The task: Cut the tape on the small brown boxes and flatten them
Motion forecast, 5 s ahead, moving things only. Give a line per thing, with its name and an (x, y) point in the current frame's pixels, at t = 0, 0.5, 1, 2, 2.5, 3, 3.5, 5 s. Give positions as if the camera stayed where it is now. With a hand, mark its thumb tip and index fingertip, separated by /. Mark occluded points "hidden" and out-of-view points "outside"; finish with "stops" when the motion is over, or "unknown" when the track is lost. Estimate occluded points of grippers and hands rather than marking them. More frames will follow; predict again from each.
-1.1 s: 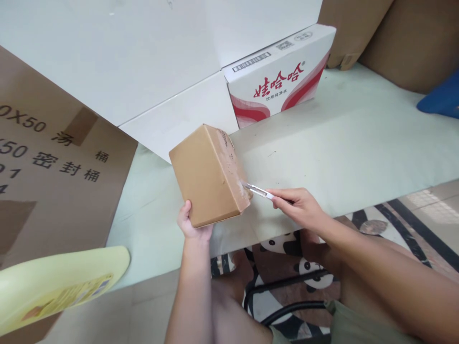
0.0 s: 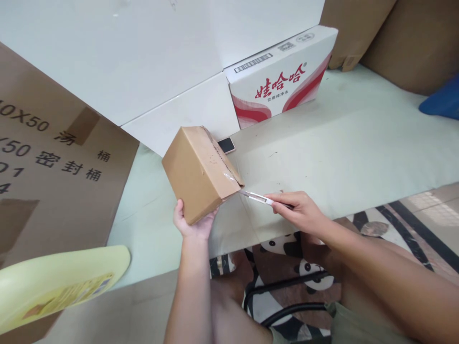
white utility knife: (265, 200) (262, 207) (262, 209) (259, 217) (260, 219) (259, 221) (257, 225) (256, 225)
left hand: (180, 199)/(191, 187) (178, 199)/(191, 187) (180, 199)/(192, 189) (182, 198)/(192, 188) (181, 198)/(193, 188) (181, 199)/(192, 190) (181, 199)/(190, 189) (188, 193)/(197, 188)
right hand: (271, 203)/(259, 203) (271, 207)/(261, 210) (270, 210)/(261, 212) (266, 217)/(260, 218) (267, 218)/(265, 223) (264, 220)/(266, 224) (259, 221)/(275, 229) (259, 221)/(272, 227)

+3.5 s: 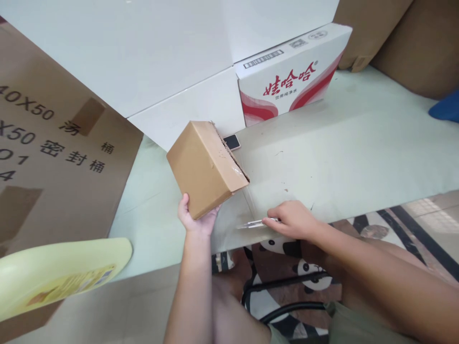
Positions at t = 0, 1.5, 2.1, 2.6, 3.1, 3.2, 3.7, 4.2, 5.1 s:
left hand: (186, 193)/(195, 184) (193, 188)/(202, 184) stops

